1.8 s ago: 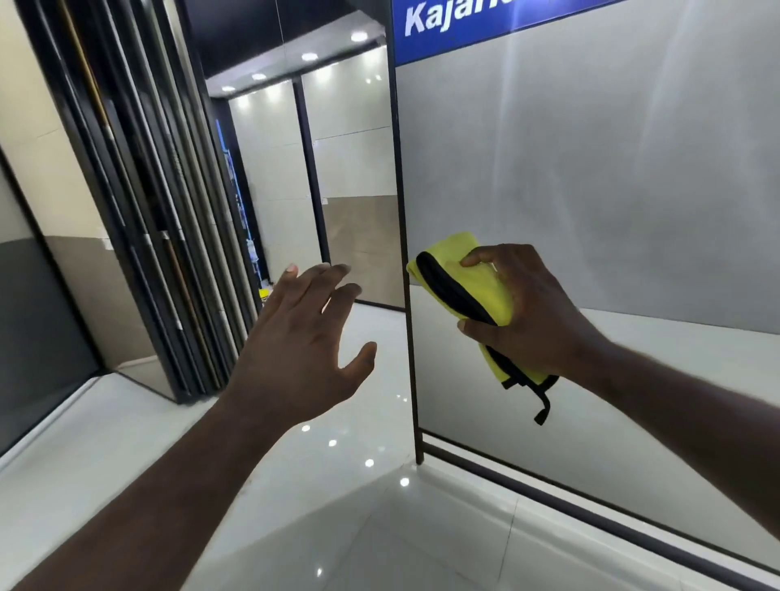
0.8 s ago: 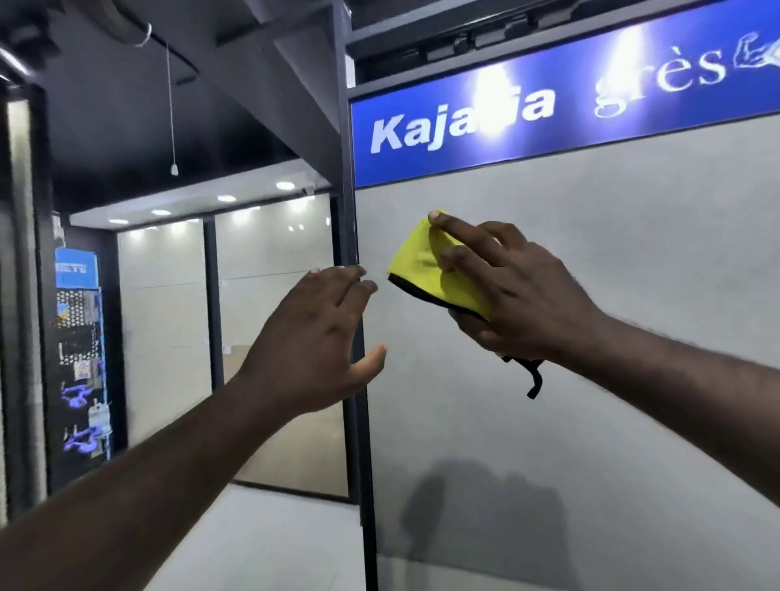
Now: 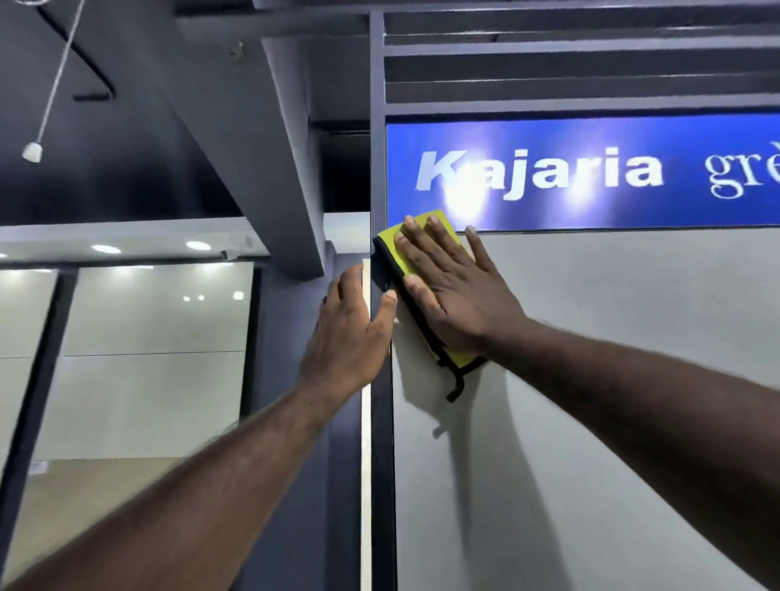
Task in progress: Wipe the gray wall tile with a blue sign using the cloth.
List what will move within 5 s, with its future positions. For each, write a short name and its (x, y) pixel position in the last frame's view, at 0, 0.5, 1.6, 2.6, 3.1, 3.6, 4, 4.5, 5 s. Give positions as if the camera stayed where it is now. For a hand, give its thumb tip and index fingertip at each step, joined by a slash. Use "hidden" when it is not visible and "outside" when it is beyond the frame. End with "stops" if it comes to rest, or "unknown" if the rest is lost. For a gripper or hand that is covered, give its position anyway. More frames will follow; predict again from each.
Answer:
yellow cloth with black trim: (433, 290) (423, 277) (443, 277) (471, 296) (502, 291) (541, 296) (557, 299) (582, 297) (632, 291)
left hand: (388, 291)/(361, 264) (377, 288)/(360, 268) (377, 291)/(367, 274) (397, 292)/(371, 278) (393, 291)/(374, 278) (392, 293)/(375, 280) (394, 291)/(376, 279) (454, 323)/(439, 270) (537, 291)/(507, 242)
right hand: (413, 279)/(404, 235) (409, 260)/(395, 216) (422, 256)/(429, 206) (447, 273)/(451, 224) (474, 269)/(485, 219) (513, 272)/(535, 222) (531, 276)/(549, 226) (570, 273)/(581, 222) (606, 284)/(604, 231)

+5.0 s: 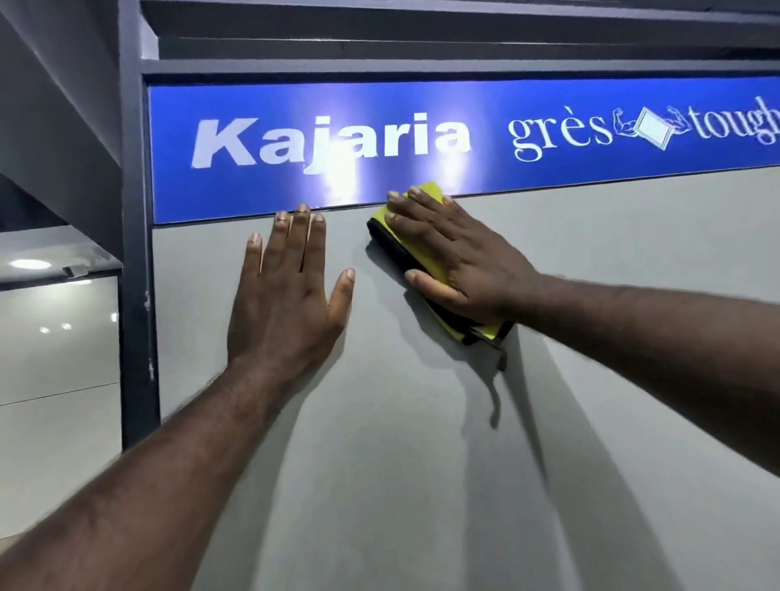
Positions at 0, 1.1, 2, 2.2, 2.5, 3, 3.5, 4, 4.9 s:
yellow cloth with black trim: (439, 262) (557, 248) (631, 248) (661, 223) (688, 214) (697, 204) (691, 231) (731, 223) outside
left hand: (340, 274)/(307, 222) (458, 265)/(425, 214) (533, 264)/(497, 205) (574, 242)/(531, 187) (602, 232)/(554, 181) (594, 235)/(548, 188) (588, 235)/(545, 189) (591, 241)/(549, 193) (716, 220)/(655, 176)
right hand: (413, 258)/(404, 200) (535, 254)/(529, 197) (606, 249)/(594, 200) (637, 214)/(639, 165) (660, 215)/(655, 171) (683, 195)/(681, 154) (681, 229)/(679, 184) (706, 215)/(716, 171) (755, 207)/(753, 164)

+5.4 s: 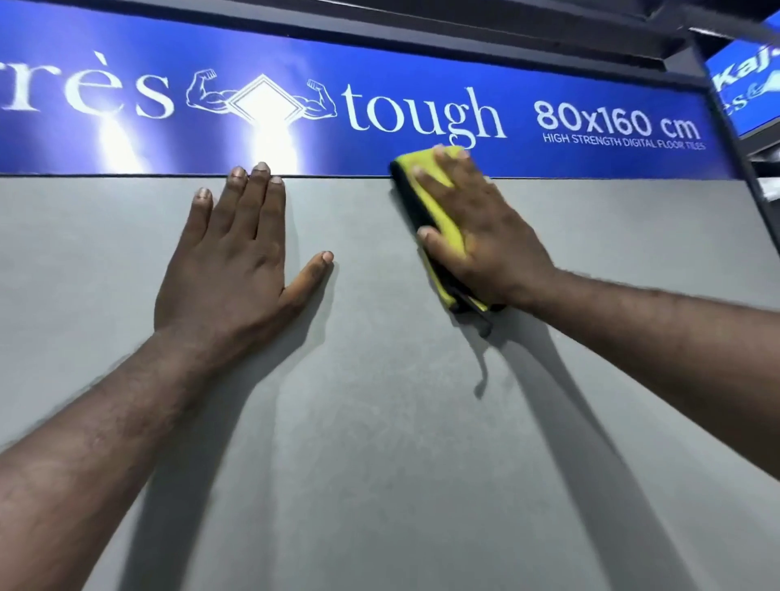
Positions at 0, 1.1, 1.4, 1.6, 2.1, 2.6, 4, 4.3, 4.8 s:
yellow cloth with black trim: (446, 229) (510, 243) (529, 246) (578, 225) (604, 234) (623, 244) (755, 215) (750, 222) (754, 260)
left hand: (319, 252)/(262, 179) (325, 268)/(270, 196) (407, 279)/(383, 206) (448, 270)/(428, 203) (532, 266)/(501, 206) (538, 272)/(503, 210) (679, 257)/(638, 203) stops
right hand: (426, 226)/(427, 164) (485, 245)/(491, 188) (510, 242)/(509, 188) (551, 210)/(566, 165) (604, 224)/(603, 175) (606, 242)/(611, 191) (750, 203)/(754, 172) (742, 215)/(744, 178) (740, 262)/(745, 215)

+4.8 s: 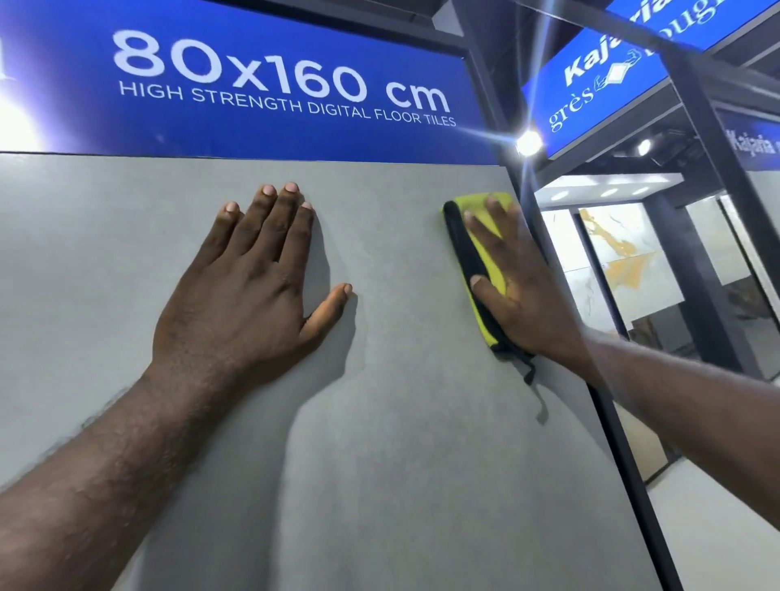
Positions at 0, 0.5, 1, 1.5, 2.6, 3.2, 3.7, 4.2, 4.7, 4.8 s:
yellow cloth with black trim: (489, 273) (516, 294) (516, 279) (473, 319) (359, 322) (267, 366) (239, 353) (157, 347) outside (68, 420)
left hand: (338, 280)/(291, 197) (336, 282)/(289, 199) (337, 289)/(293, 206) (322, 307)/(288, 222) (47, 405)/(28, 278) (47, 407)/(26, 282) outside outside outside outside
right hand: (476, 275)/(472, 211) (499, 281)/(506, 222) (499, 276)/(506, 217) (470, 315)/(469, 249) (332, 315)/(353, 238) (256, 396)/(239, 298) (204, 348)/(225, 243) (107, 339)/(155, 236) outside (19, 428)/(80, 292)

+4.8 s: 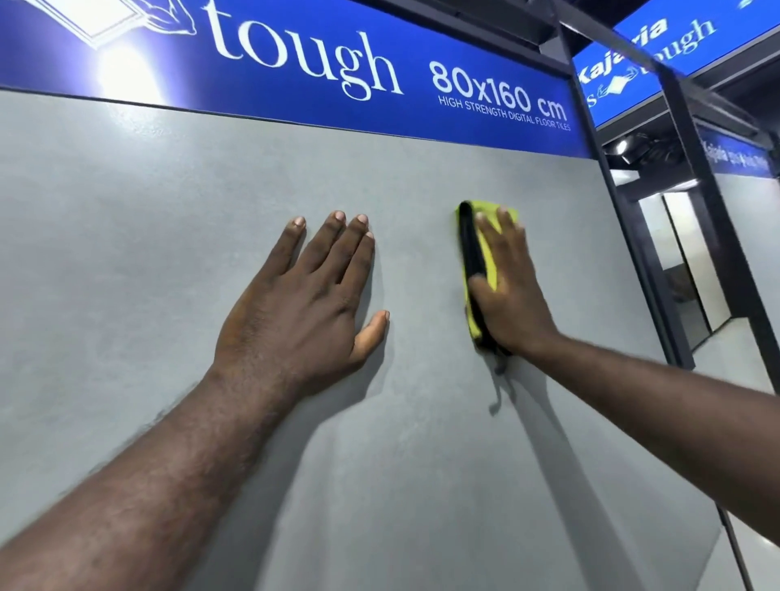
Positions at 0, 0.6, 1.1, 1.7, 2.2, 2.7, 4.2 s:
yellow cloth with black trim: (489, 277) (433, 271) (399, 295) (286, 315) (301, 305) (238, 283) outside
left hand: (375, 308)/(354, 227) (350, 318)/(325, 231) (240, 350)/(216, 243) (34, 401)/(38, 265) (27, 417)/(30, 267) outside unknown
right hand: (477, 277)/(480, 217) (420, 287)/(413, 211) (388, 293)/(391, 213) (275, 334)/(277, 237) (269, 307)/(293, 215) (182, 306)/(203, 195) outside

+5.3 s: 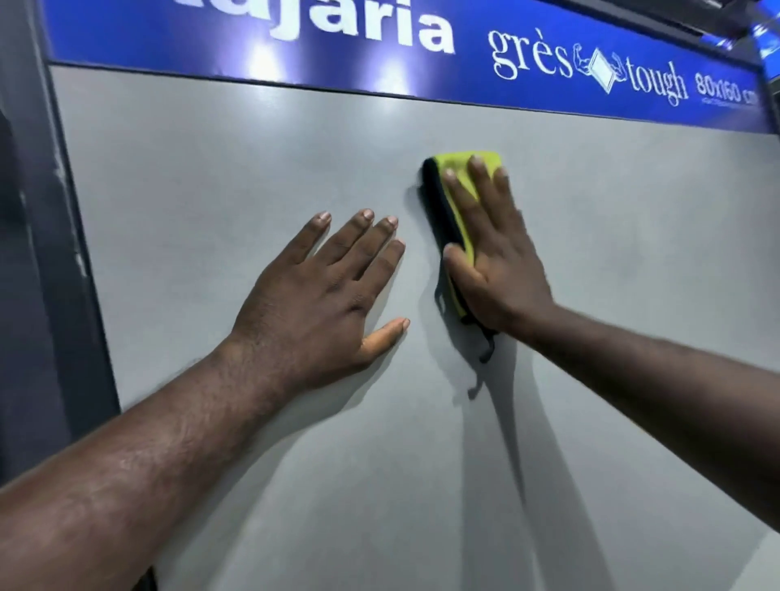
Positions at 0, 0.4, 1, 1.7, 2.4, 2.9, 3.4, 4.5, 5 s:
yellow cloth with black trim: (466, 238) (428, 267) (428, 234) (214, 269) (217, 377) (261, 446) (425, 343) (534, 306) (555, 286)
left hand: (391, 310)/(378, 230) (365, 323)/(352, 238) (294, 346)/(265, 242) (80, 453)/(28, 306) (45, 465)/(26, 336) (122, 424)/(100, 311) (254, 401)/(228, 286) (391, 352)/(373, 260) (484, 312)/(460, 235)
right hand: (456, 254)/(459, 183) (423, 269)/(426, 195) (388, 248)/(398, 171) (178, 269)/(200, 175) (182, 382)/(215, 292) (248, 447)/(268, 356) (387, 337)/(413, 268) (510, 296)/(528, 241) (536, 300)/(544, 246)

